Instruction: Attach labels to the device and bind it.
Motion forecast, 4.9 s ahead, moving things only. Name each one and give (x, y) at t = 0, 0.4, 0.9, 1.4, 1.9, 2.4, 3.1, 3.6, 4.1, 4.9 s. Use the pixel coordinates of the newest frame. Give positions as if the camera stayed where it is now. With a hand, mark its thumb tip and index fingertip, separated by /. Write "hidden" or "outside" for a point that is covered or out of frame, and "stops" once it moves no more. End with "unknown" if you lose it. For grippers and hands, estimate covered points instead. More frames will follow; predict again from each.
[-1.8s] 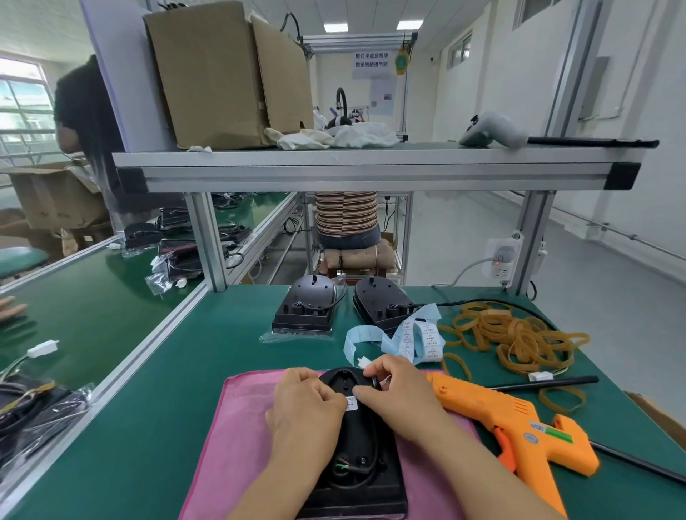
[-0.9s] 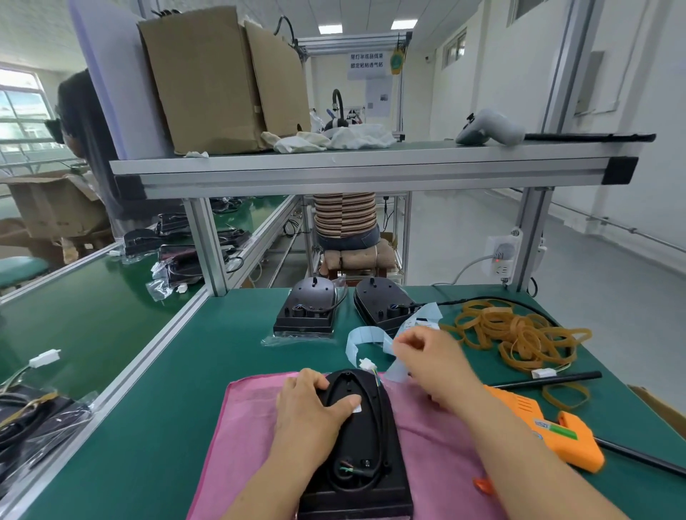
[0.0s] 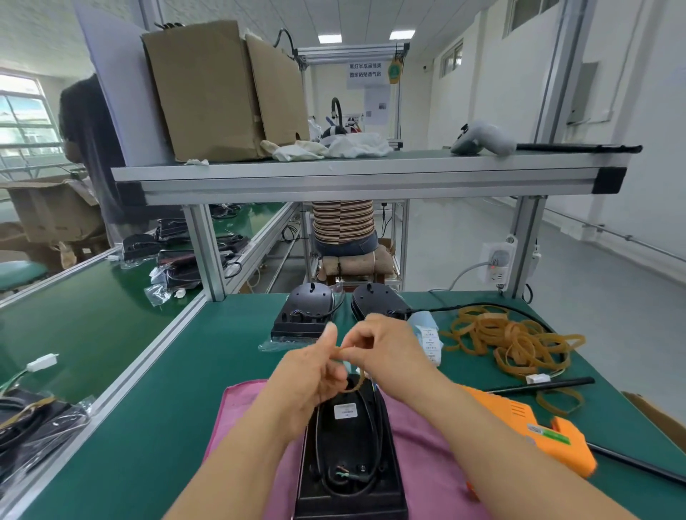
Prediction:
black and red tail light device: (349, 448) (348, 448) (349, 447) (343, 415) (340, 418) (344, 420) (342, 420) (342, 416) (338, 411) (344, 405)
tan rubber band: (356, 377) (280, 368) (279, 399) (267, 360) (314, 350) (329, 372) (371, 352) (364, 374) (348, 367) (324, 364)
left hand: (338, 327)/(352, 357) (276, 345)/(295, 354) (275, 392)/(286, 365) (289, 359)/(295, 329) (340, 386)/(330, 279) (335, 382)/(344, 275) (343, 379)/(345, 279) (338, 376)/(338, 281) (326, 368)/(296, 289) (279, 366)/(299, 353)
right hand: (334, 356)/(341, 356) (350, 374)/(387, 399) (345, 406)/(363, 398) (342, 378)/(335, 329) (342, 358)/(337, 322) (311, 344)/(333, 342) (398, 324)/(391, 319) (395, 342)/(372, 357) (409, 368)/(390, 371) (339, 357)/(336, 307)

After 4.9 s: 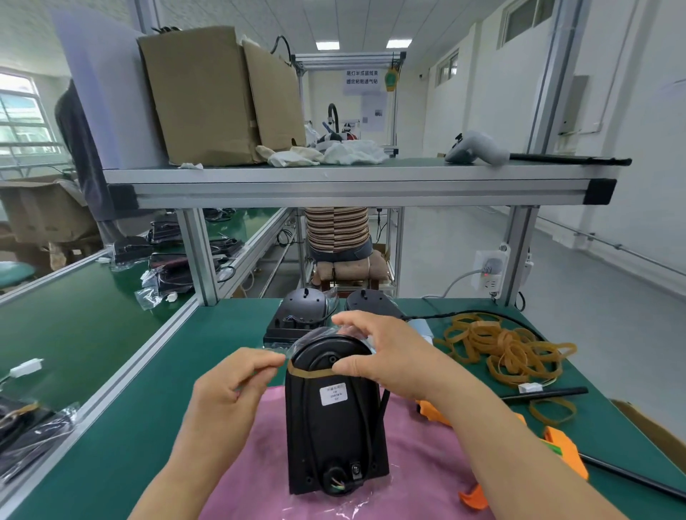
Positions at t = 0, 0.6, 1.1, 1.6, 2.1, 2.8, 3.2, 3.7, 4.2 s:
black and red tail light device: (336, 415) (335, 415) (332, 418) (339, 417) (364, 420) (339, 432) (335, 434) (332, 447) (333, 432)
tan rubber band: (316, 372) (311, 373) (307, 379) (313, 370) (350, 354) (342, 462) (335, 459) (333, 463) (333, 456)
tan rubber band: (552, 410) (552, 410) (552, 410) (552, 410) hidden hidden (452, 344) (318, 392) (261, 380)
left hand: (270, 374)/(291, 361) (278, 376)/(281, 383) (269, 373)/(281, 359) (284, 431)/(316, 371) (327, 427)/(332, 359) (322, 433)/(331, 447) (318, 413)/(305, 457) (328, 372)/(318, 402) (254, 374)/(278, 357)
right hand: (332, 366)/(330, 314) (337, 364)/(328, 319) (334, 366)/(321, 322) (335, 354)/(330, 317) (392, 307)/(389, 324) (533, 413)/(543, 406) (457, 338)/(457, 344) (330, 390)/(318, 379) (349, 365)/(371, 395)

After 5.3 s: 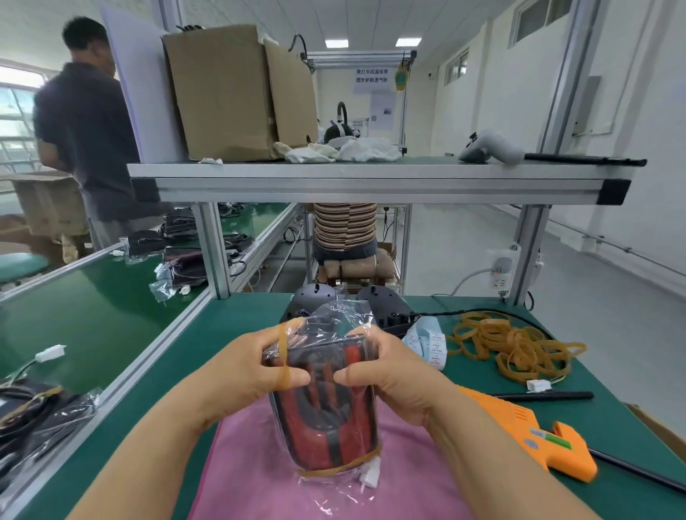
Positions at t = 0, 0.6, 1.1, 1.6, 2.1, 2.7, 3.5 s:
black and red tail light device: (324, 405) (333, 418) (346, 410) (354, 410) (343, 409) (361, 400) (343, 362)
tan rubber band: (339, 469) (344, 470) (350, 471) (354, 471) (349, 472) (359, 463) hidden
tan rubber band: (283, 354) (306, 338) (357, 351) (379, 383) (362, 391) (363, 377) hidden
left hand: (310, 380)/(317, 321) (310, 377)/(329, 342) (341, 374)/(359, 331) (347, 379)/(364, 340) (334, 385)/(342, 342) (317, 401)/(326, 377) (348, 391)/(333, 348)
right hand: (335, 382)/(333, 346) (293, 354)/(319, 361) (388, 327)/(376, 317) (426, 359)/(413, 353) (403, 376)/(379, 388) (407, 384)/(385, 387) (369, 330)/(353, 338)

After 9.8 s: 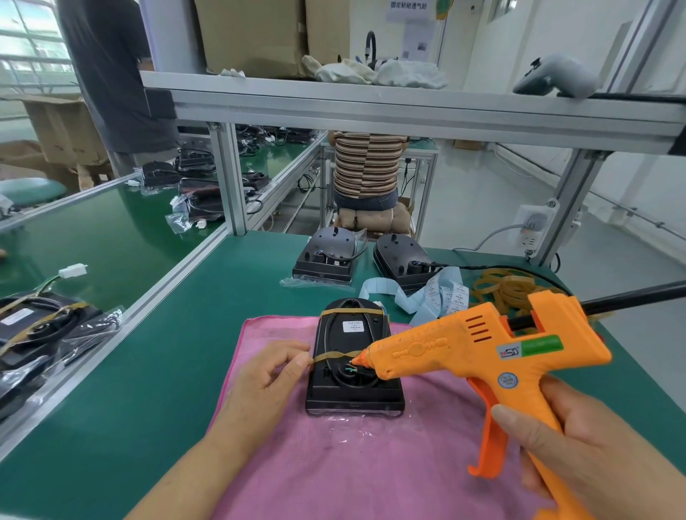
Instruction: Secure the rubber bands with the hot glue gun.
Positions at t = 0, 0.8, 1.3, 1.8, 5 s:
tan rubber band: (337, 355) (337, 354) (338, 355) (338, 355) (357, 354)
orange hot glue gun: (494, 352) (489, 354) (491, 356) (493, 357) (553, 377)

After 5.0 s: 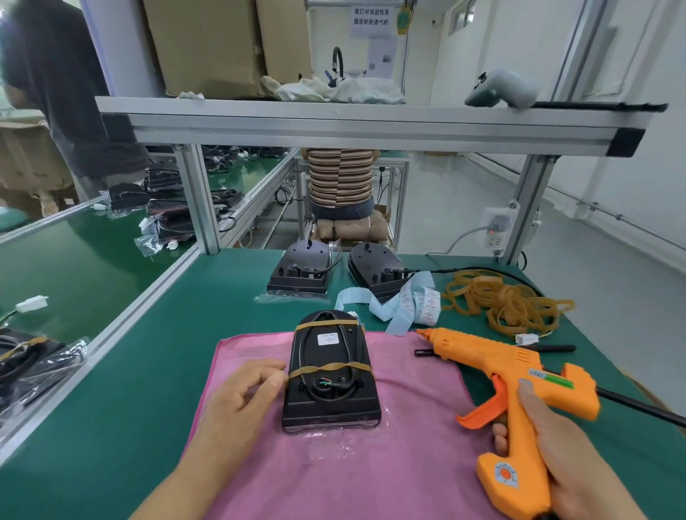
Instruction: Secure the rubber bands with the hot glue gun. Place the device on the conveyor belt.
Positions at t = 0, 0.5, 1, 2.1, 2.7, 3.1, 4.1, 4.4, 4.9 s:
black and red tail light device: (330, 372) (330, 372) (330, 371) (131, 283) outside outside (6, 342) stops
tan rubber band: (327, 323) (326, 323) (326, 323) (82, 233) outside outside outside outside hidden
tan rubber band: (330, 367) (330, 367) (330, 367) (129, 284) outside outside outside outside hidden
orange hot glue gun: (517, 373) (501, 382) (457, 354) stops
left hand: (280, 377)/(298, 378) (279, 378)/(295, 383) (274, 367)/(291, 371) (44, 264)/(80, 247) outside outside (153, 241)/(112, 223) (258, 243)/(225, 226) (286, 259)/(282, 272)
right hand: (508, 382)/(484, 424) (531, 416)/(532, 448) (409, 349)/(400, 338) (144, 234)/(167, 242) outside/(16, 233) outside (202, 221)/(225, 206) (310, 245)/(333, 236) (313, 257)/(326, 260)

